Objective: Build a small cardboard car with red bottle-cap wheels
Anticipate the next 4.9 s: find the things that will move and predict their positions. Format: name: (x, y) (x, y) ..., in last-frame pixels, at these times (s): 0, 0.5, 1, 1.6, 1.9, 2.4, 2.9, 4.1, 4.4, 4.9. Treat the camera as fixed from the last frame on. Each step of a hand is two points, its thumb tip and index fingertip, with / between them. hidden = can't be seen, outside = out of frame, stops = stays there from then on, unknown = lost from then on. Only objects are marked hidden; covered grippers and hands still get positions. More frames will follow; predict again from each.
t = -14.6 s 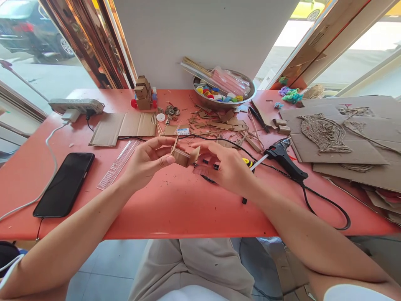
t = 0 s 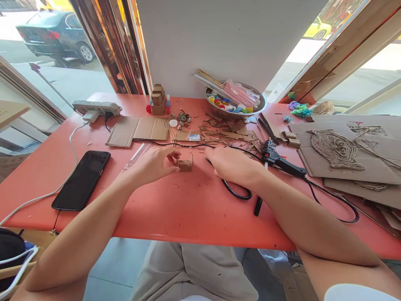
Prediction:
black scissors: (231, 181) (235, 189) stops
small cardboard car body: (185, 163) (188, 162) (187, 163) (191, 166) (192, 167) (193, 167) (188, 159) (189, 157) (191, 158) (194, 158)
pink plastic straw: hidden hidden hidden hidden hidden hidden (203, 117) (206, 157) (205, 156) (199, 160)
left hand: (175, 166)/(180, 161) (179, 169)/(185, 157) (177, 167)/(181, 162) (179, 169)/(183, 163) (180, 170)/(187, 162) (180, 170)/(186, 162) (182, 165)/(185, 154) (188, 164)/(185, 149) stops
right hand: (215, 161)/(208, 164) (196, 166)/(189, 157) (193, 166)/(190, 163) (189, 158)/(187, 149) (176, 131)/(171, 130) (167, 136)/(166, 132) (198, 127)/(205, 124) (216, 157)/(209, 163) (207, 162)/(202, 152) (204, 160)/(201, 167)

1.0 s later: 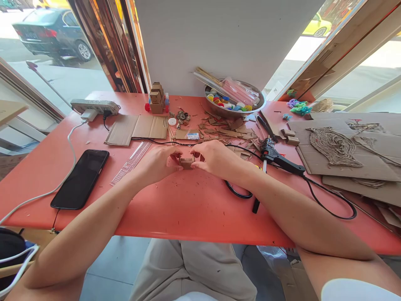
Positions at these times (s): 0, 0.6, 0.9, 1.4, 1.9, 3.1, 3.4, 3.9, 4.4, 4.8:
small cardboard car body: (186, 161) (189, 164) (190, 165) (190, 166) (186, 157) (190, 154) (191, 156) stops
pink plastic straw: hidden hidden hidden hidden (201, 115) (207, 154) (205, 154) (199, 158) (195, 157) (195, 157)
left hand: (177, 165)/(180, 161) (178, 168)/(183, 161) (180, 169)/(186, 160) (179, 169)/(185, 161) (181, 163)/(184, 152) (187, 162)/(184, 147) (186, 160)/(186, 147) stops
right hand: (192, 164)/(189, 161) (189, 156)/(186, 147) (175, 129)/(171, 128) (166, 135)/(165, 131) (197, 125)/(203, 122) (215, 155)/(208, 161) (206, 160)/(201, 150) (203, 158)/(200, 165) (201, 162)/(200, 161) (203, 160)/(205, 163)

